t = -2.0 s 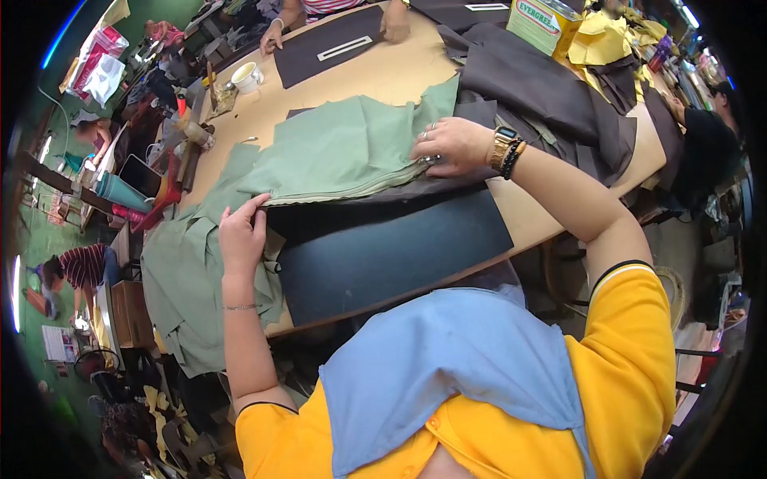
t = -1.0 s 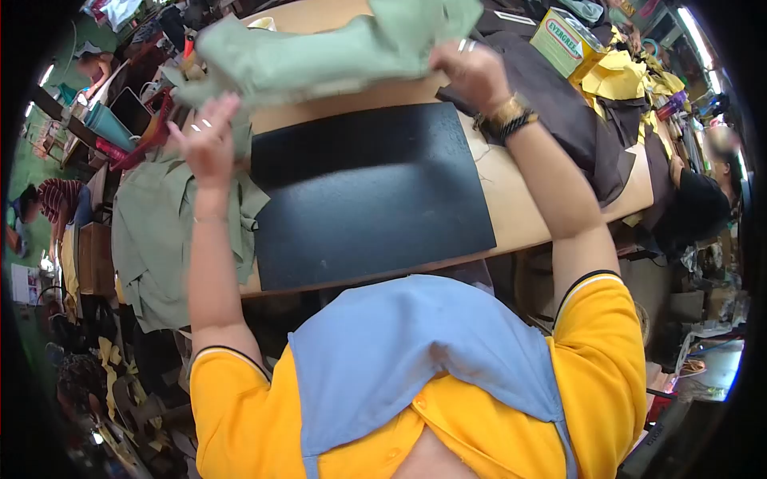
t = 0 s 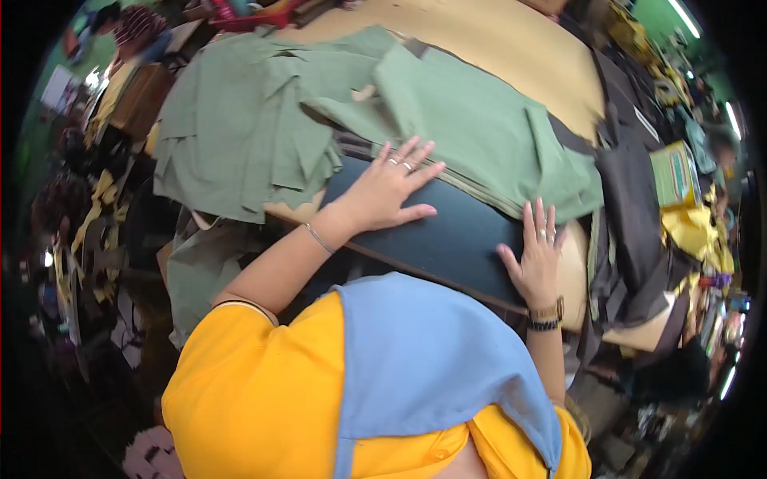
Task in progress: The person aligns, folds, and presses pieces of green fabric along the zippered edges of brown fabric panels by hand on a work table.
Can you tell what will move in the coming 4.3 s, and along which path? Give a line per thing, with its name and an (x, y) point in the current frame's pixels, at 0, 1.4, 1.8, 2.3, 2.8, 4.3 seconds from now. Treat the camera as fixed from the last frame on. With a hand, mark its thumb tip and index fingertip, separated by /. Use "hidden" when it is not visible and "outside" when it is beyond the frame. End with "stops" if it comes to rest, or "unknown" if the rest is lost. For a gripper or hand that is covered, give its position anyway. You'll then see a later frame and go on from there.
green and brown zippered fabric panel: (473, 126) (507, 151) stops
green fabric piece: (234, 126) (133, 229) (192, 266) (409, 238) (461, 252) (436, 244)
right hand: (496, 246)/(526, 204) (419, 224)/(447, 143) (448, 334)/(420, 305) (504, 247)/(509, 245) (569, 257)/(577, 250) (499, 228)/(491, 231)

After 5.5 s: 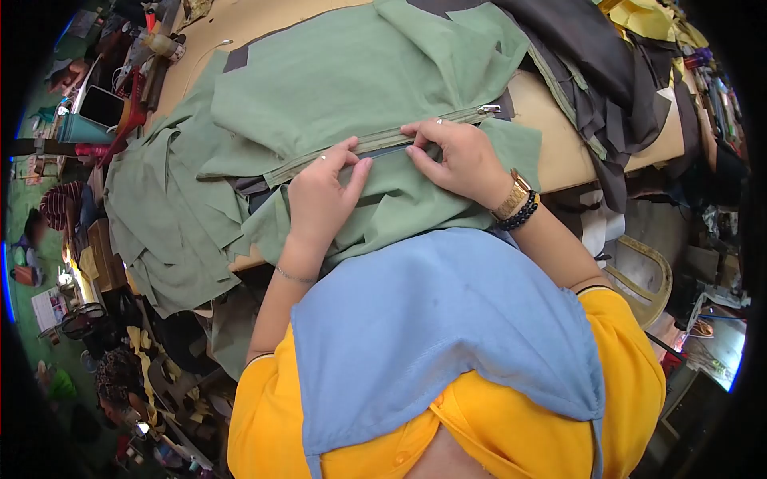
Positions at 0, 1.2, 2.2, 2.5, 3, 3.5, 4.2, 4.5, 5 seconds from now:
green fabric piece: (389, 198) (387, 191) (412, 191) (420, 180) (425, 181) (439, 181) (438, 174) (459, 188) (470, 173)
left hand: (366, 163)/(353, 164) (362, 146)/(351, 151) (407, 188)/(393, 150) (411, 189)/(395, 146) (411, 189)/(397, 147) (445, 188)/(427, 139) (444, 187)/(431, 133) (464, 181)/(452, 130) (468, 181)/(453, 130)
right hand: (413, 152)/(414, 142) (406, 139)/(414, 134) (429, 143)/(436, 137) (439, 133)/(446, 128) (437, 131)/(444, 126) (467, 137)/(472, 131) (466, 124)/(472, 120) (462, 125)/(470, 120) (489, 133)/(497, 129)

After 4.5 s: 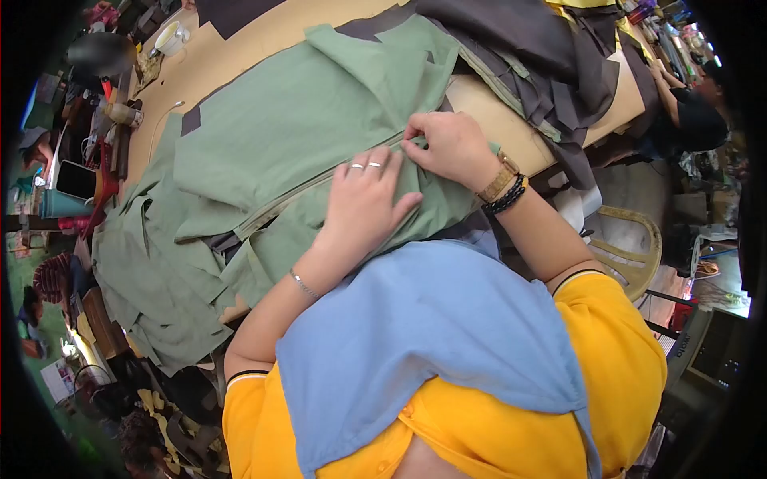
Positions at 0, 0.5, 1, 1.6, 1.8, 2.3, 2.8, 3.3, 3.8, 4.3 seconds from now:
green fabric piece: (413, 206) (421, 189) (420, 187) (420, 185) (422, 183) (422, 182) (432, 179) (431, 174) (368, 208) (345, 223)
left hand: (417, 198)/(395, 153) (422, 197)/(397, 152) (421, 199)/(398, 151) (423, 197)/(400, 150) (426, 197)/(403, 147) (429, 195)/(404, 143) (440, 185)/(414, 134) (440, 187)/(415, 134) (335, 205)/(323, 176) (308, 207)/(299, 200)
right hand: (405, 145)/(413, 137) (432, 147)/(441, 140) (434, 139)/(437, 132) (435, 129)/(440, 125) (432, 128)/(440, 125) (430, 131)/(439, 128) (437, 129)/(443, 124) (440, 122)/(443, 117) (428, 152)/(417, 132) (364, 207)/(348, 174)

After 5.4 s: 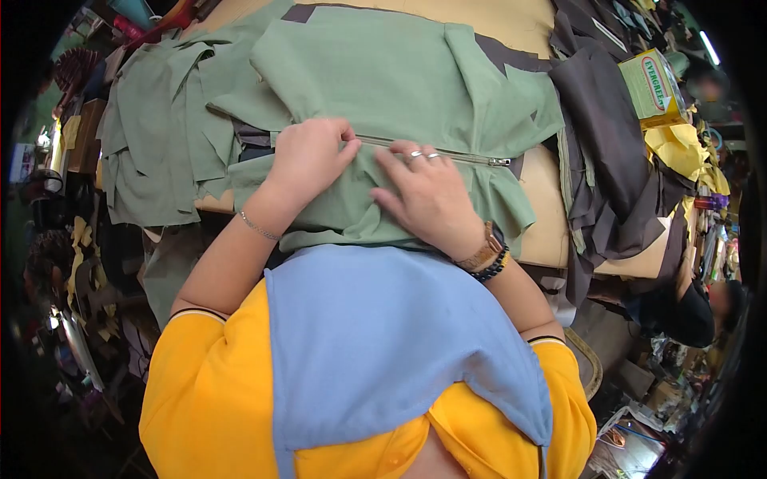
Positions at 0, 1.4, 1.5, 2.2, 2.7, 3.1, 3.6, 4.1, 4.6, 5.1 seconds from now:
green fabric piece: (366, 198) (347, 196) (342, 199) (329, 195) (328, 196) (314, 203) (309, 195) (310, 198) (308, 202) (304, 204)
left hand: (356, 143)/(342, 141) (328, 139)/(315, 136) (328, 140)/(316, 137) (301, 140)/(293, 138) (303, 140)/(292, 136) (284, 145)/(285, 131) (254, 151)/(256, 114) (283, 142)/(275, 140) (285, 139)/(275, 138) (272, 142)/(265, 142)
right hand: (380, 193)/(385, 150) (363, 193)/(371, 149) (349, 190)/(356, 143) (338, 188)/(346, 142) (339, 188)/(346, 143) (319, 189)/(320, 143) (318, 189)/(323, 143) (319, 187)/(322, 144) (314, 184)/(310, 141) (311, 187)/(309, 141)

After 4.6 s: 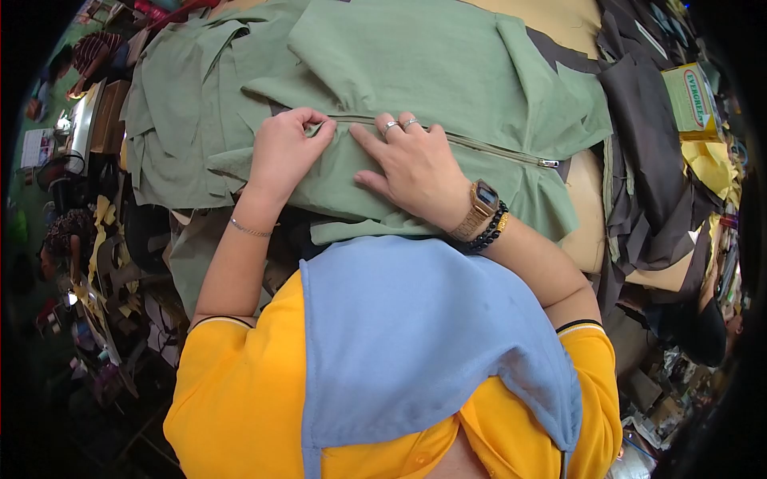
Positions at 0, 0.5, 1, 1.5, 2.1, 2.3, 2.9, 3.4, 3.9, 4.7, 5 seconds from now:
green and brown zippered fabric panel: (434, 67) (434, 67) (434, 67) (434, 67) (434, 67) (434, 67) (434, 67) (434, 67) (434, 67) (414, 62) (202, 229)
green fabric piece: (354, 192) (350, 193) (350, 195) (351, 194) (351, 194) (351, 194) (352, 194) (440, 160) (420, 184) (441, 195) (270, 180)
left hand: (330, 124)/(318, 122) (316, 126)/(308, 126) (316, 123)/(308, 122) (317, 125)/(308, 123) (315, 128)/(306, 129) (314, 131)/(305, 131) (314, 132)/(303, 129) (319, 124)/(317, 113) (317, 120)/(315, 110) (423, 131)/(406, 121) (91, 235)/(96, 228)
right hand: (362, 174)/(358, 128) (357, 176)/(357, 127) (356, 175)/(356, 126) (356, 176)/(356, 128) (357, 174)/(355, 127) (356, 174)/(355, 127) (357, 174)/(355, 125) (333, 186)/(338, 116) (481, 209)/(515, 152) (558, 263)/(585, 214) (571, 247)/(583, 199)

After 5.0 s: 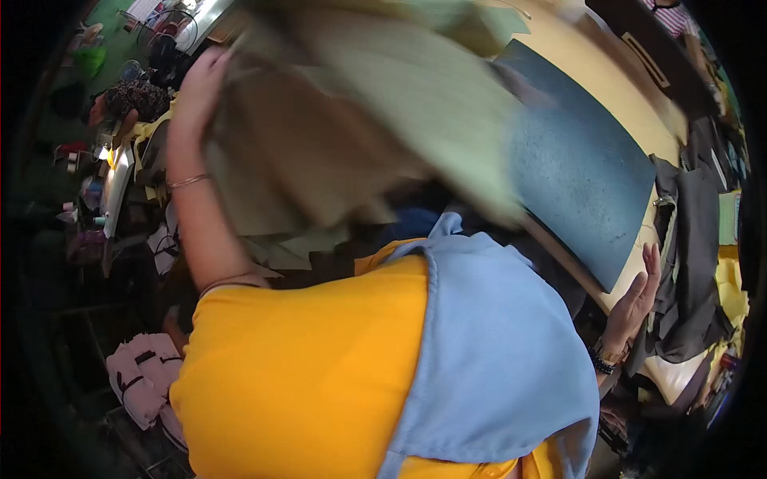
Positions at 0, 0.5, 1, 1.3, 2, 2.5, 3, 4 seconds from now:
green and brown zippered fabric panel: (360, 120) (312, 145) stops
green fabric piece: (449, 120) (288, 224) hidden hidden hidden hidden hidden hidden
brown fabric panel with green zipper: (689, 251) (689, 251) (698, 251) (695, 251) (631, 138) (658, 62) (607, 124) (605, 115)
loose dark thread: hidden hidden (654, 233) (654, 233) hidden hidden hidden (594, 229)
left hand: (230, 53)/(231, 57) (253, 172)/(239, 154) (466, 92)/(470, 64) (575, 170)/(594, 152) (541, 67)/(574, 70) outside (557, 187)/(581, 141) (563, 176)/(593, 139)
right hand: (645, 273)/(654, 247) (629, 238)/(639, 217) (685, 248)/(688, 250) (670, 236)/(674, 237) (653, 218)/(657, 213) (730, 149)/(731, 139) (611, 208)/(629, 189) (600, 221)/(593, 226)

